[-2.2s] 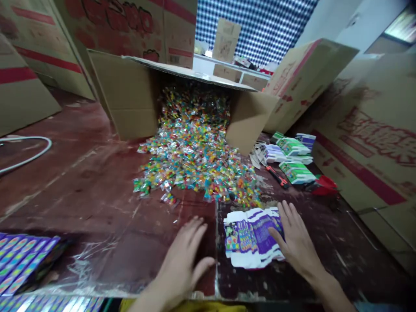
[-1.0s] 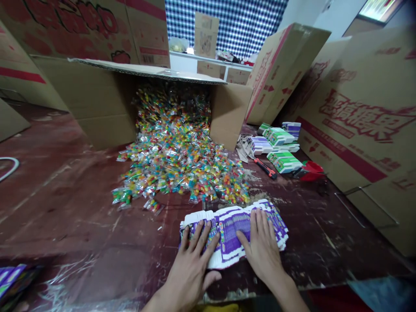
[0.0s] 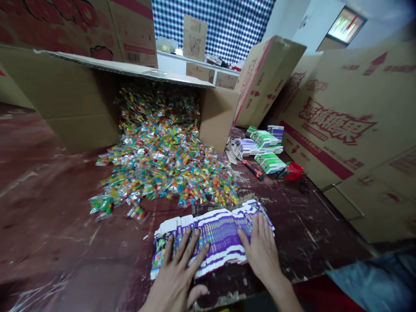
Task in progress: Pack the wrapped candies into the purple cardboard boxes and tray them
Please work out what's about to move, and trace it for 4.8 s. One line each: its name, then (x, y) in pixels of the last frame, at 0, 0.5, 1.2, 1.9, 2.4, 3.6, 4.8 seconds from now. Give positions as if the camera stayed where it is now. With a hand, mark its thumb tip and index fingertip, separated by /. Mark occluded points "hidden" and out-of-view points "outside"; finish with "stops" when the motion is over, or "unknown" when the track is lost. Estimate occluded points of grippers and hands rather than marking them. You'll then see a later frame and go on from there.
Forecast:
small purple candy box: (161, 249) (149, 252) (136, 258) (132, 262) (93, 306) (108, 287) (109, 307)
left hand: (206, 283)/(210, 246) (194, 295)/(195, 246) (146, 277)/(137, 243) (139, 275)/(128, 247) (83, 311)/(105, 292) (107, 282)/(95, 269) (106, 305)/(88, 283)
right hand: (243, 228)/(259, 214) (208, 246)/(214, 218) (165, 228)/(161, 224) (147, 230)/(142, 231) (126, 241)/(125, 245) (123, 263)/(132, 275) (105, 277)/(111, 269)

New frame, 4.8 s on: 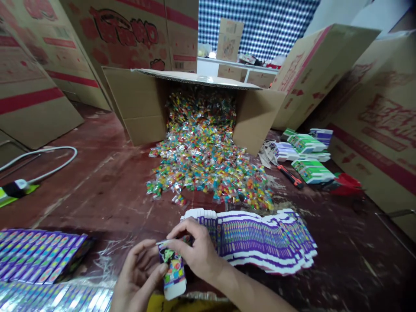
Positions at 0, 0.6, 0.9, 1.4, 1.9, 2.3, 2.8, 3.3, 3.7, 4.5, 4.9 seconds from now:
small purple candy box: (172, 267) (165, 275) (162, 279) (145, 255) (144, 251) (145, 251) (150, 261) (151, 263) (149, 260) (110, 268) (64, 273)
wrapped candy packet: hidden hidden (170, 203) (173, 196) (153, 205) (140, 235) hidden hidden hidden hidden hidden
left hand: (167, 265)/(153, 245) (164, 271)/(163, 242) (162, 274)/(163, 250) (139, 254)/(129, 248) (150, 256)/(150, 240) (151, 255)/(151, 237) (155, 258)/(151, 246) (152, 256)/(137, 257) (151, 259)/(139, 260) (100, 259)/(100, 243) outside
right hand: (169, 244)/(171, 238) (168, 243)/(176, 248) (167, 250)/(172, 258) (173, 198)/(176, 196) (158, 196)/(163, 201) (149, 225)/(149, 229) (158, 241)/(158, 238) (156, 241)/(154, 240) (145, 242)/(154, 240) (120, 291)/(113, 238) (38, 307)/(78, 225)

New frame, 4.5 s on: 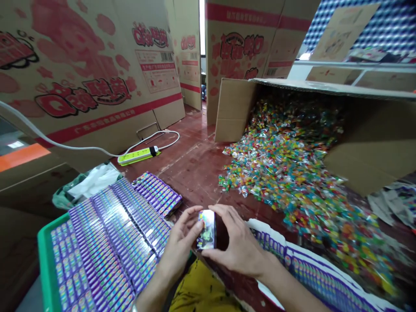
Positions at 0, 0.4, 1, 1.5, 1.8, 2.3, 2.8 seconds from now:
small purple candy box: (207, 230) (176, 213) (177, 208) (174, 211) (173, 212) (178, 211) (178, 211)
left hand: (200, 219)/(197, 206) (150, 207)/(149, 207) (156, 214)/(145, 225) (168, 221)/(159, 231) (168, 220)/(160, 231) (210, 244)/(195, 247) (243, 255)/(234, 247)
right hand: (206, 250)/(209, 208) (161, 225)/(183, 185) (197, 198)/(200, 185) (180, 200)/(182, 190) (178, 207)/(179, 192) (246, 200)/(240, 204) (257, 220)/(251, 219)

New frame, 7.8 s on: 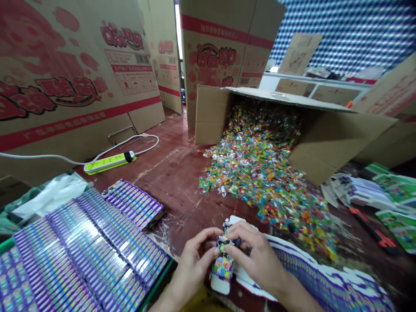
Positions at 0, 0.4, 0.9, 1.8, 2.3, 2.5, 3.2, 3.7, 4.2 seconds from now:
small purple candy box: (223, 263) (210, 244) (207, 227) (220, 228) (225, 244) (222, 244) (210, 241) (165, 228) (154, 224)
wrapped candy packet: hidden (209, 179) (221, 185) hidden hidden hidden hidden hidden hidden
left hand: (223, 247)/(223, 234) (202, 230)/(196, 225) (207, 236)/(208, 223) (217, 235)/(210, 213) (224, 242)/(214, 226) (222, 243)/(213, 226) (207, 238)/(204, 219) (122, 212)/(119, 204) (124, 217)/(120, 213)
right hand: (227, 244)/(226, 242) (209, 182)/(208, 178) (218, 177)/(223, 180) (230, 220)/(225, 211) (231, 226)/(232, 222) (224, 227)/(228, 226) (215, 267)/(211, 217) (148, 244)/(168, 194) (136, 237)/(164, 188)

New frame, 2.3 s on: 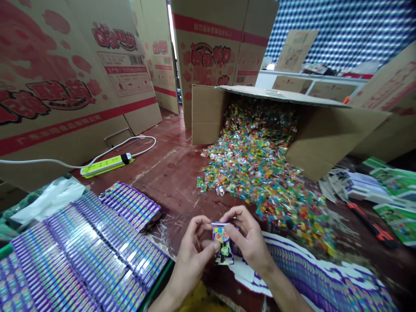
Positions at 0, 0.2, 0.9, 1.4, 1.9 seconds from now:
small purple candy box: (222, 244) (220, 243) (207, 241) (162, 229) (151, 226)
left hand: (220, 241)/(210, 225) (218, 243)/(210, 226) (203, 238)/(200, 219) (117, 215)/(114, 207) (118, 220)/(115, 216)
right hand: (227, 225)/(228, 221) (220, 227)/(224, 226) (212, 267)/(207, 217) (145, 246)/(164, 196) (133, 239)/(160, 190)

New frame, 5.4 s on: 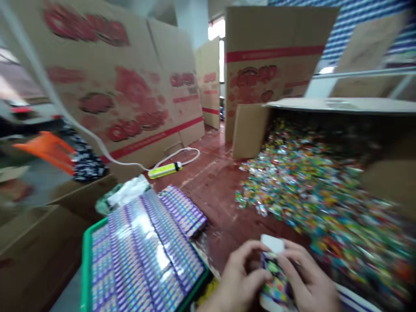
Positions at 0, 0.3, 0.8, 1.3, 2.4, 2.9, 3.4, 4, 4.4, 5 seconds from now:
small purple candy box: (276, 277) (275, 277) (273, 276) (262, 272) (246, 240) (259, 248) (268, 267) (265, 267) (256, 266) (206, 234)
left hand: (278, 285)/(272, 255) (271, 269)/(261, 250) (270, 274)/(265, 245) (259, 265)/(247, 256) (246, 246)/(247, 237) (257, 251)/(246, 226) (269, 269)/(262, 249) (263, 270)/(257, 242) (255, 262)/(250, 241) (182, 210)/(178, 204)
right hand: (281, 262)/(279, 263) (280, 254)/(280, 259) (272, 246)/(280, 258) (264, 234)/(259, 229) (249, 217)/(251, 216) (266, 238)/(262, 225) (273, 250)/(273, 254) (264, 245)/(267, 251) (259, 273)/(256, 246) (195, 248)/(212, 204)

